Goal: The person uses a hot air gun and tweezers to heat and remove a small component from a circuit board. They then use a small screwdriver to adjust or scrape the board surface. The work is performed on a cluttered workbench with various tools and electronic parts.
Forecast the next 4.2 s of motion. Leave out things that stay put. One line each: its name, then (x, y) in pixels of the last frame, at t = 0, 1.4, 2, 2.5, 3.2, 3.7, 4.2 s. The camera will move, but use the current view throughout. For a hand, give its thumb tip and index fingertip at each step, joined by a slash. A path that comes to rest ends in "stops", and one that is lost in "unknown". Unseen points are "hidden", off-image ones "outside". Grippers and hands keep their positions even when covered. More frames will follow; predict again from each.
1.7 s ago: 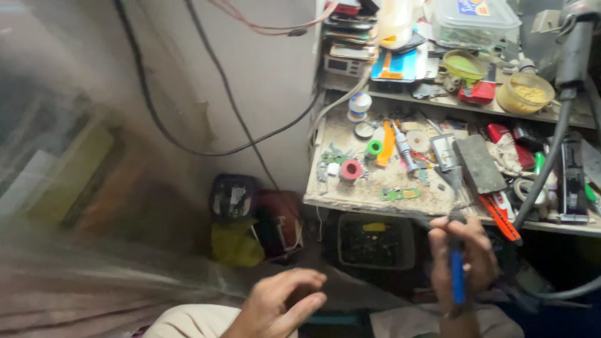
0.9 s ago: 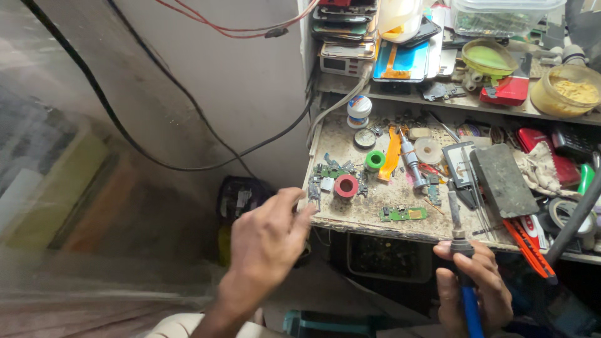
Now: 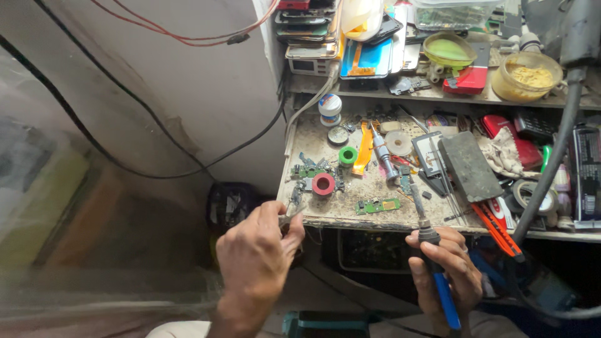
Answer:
blue-handled soldering iron: (431, 252) (438, 257) (515, 202) (530, 211) (361, 239) (363, 238) (329, 285)
grey rectangular block: (470, 167) (470, 167) (471, 168) (471, 176) (315, 219) (316, 218) (297, 227)
small circuit board: (297, 194) (320, 220) (309, 229) (301, 230) (284, 238) (282, 240) (267, 247)
metal tweezers: (283, 222) (272, 238) (260, 228) (260, 224) (253, 239) (252, 245) hidden
left hand: (299, 216)/(280, 213) (304, 226)/(297, 221) (294, 222)/(287, 218) (293, 221)/(280, 219) (285, 228)/(269, 231) (279, 233)/(273, 224) outside/(287, 323)
right hand: (412, 257)/(425, 243) (417, 260)/(428, 246) (468, 210)/(499, 191) (476, 214)/(513, 199) (331, 248)/(346, 227) (333, 248)/(347, 227) (329, 285)/(314, 268)

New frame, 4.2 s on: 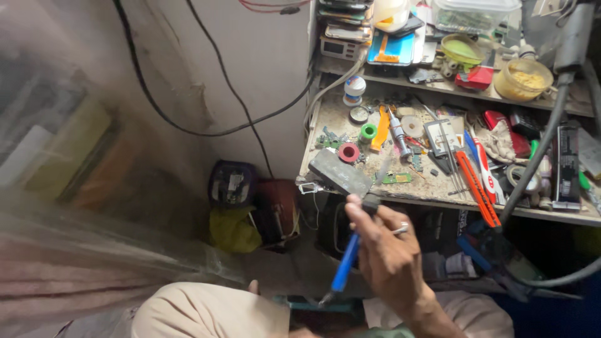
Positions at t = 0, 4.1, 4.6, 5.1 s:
hot air gun: (574, 36) (574, 36) (574, 36) (595, 0)
right hand: (359, 225)/(354, 204) outside outside (593, 20)/outside

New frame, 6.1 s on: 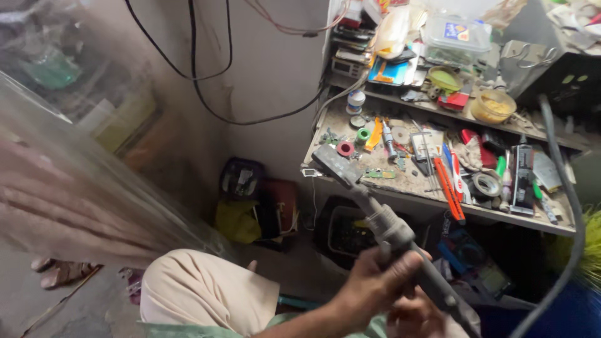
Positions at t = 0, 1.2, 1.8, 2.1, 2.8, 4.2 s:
metal tweezers: hidden (312, 250) (320, 233) (321, 215) (318, 210) (317, 206)
hot air gun: (413, 255) (396, 143) (376, 125) (374, 125) (367, 126) (361, 126)
left hand: (412, 261)/(421, 264) (295, 243)/(298, 248) (315, 242)/(326, 236) (320, 216)/(329, 228) (318, 210)/(327, 214) (318, 206)/(328, 211)
right hand: (406, 286)/(429, 275) (405, 112)/(415, 122) (374, 86)/(388, 106) (372, 88)/(386, 111) (362, 88)/(378, 106) (353, 90)/(368, 102)

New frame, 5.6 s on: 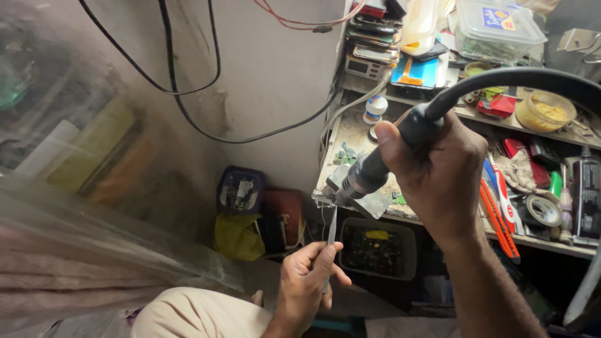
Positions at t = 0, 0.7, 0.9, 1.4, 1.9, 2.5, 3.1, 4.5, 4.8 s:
hot air gun: (383, 157) (385, 172) (384, 172) (388, 170) (386, 169) (384, 169) (386, 168) stops
right hand: (381, 124)/(400, 136) (379, 131)/(405, 142) (380, 134)/(407, 147) stops

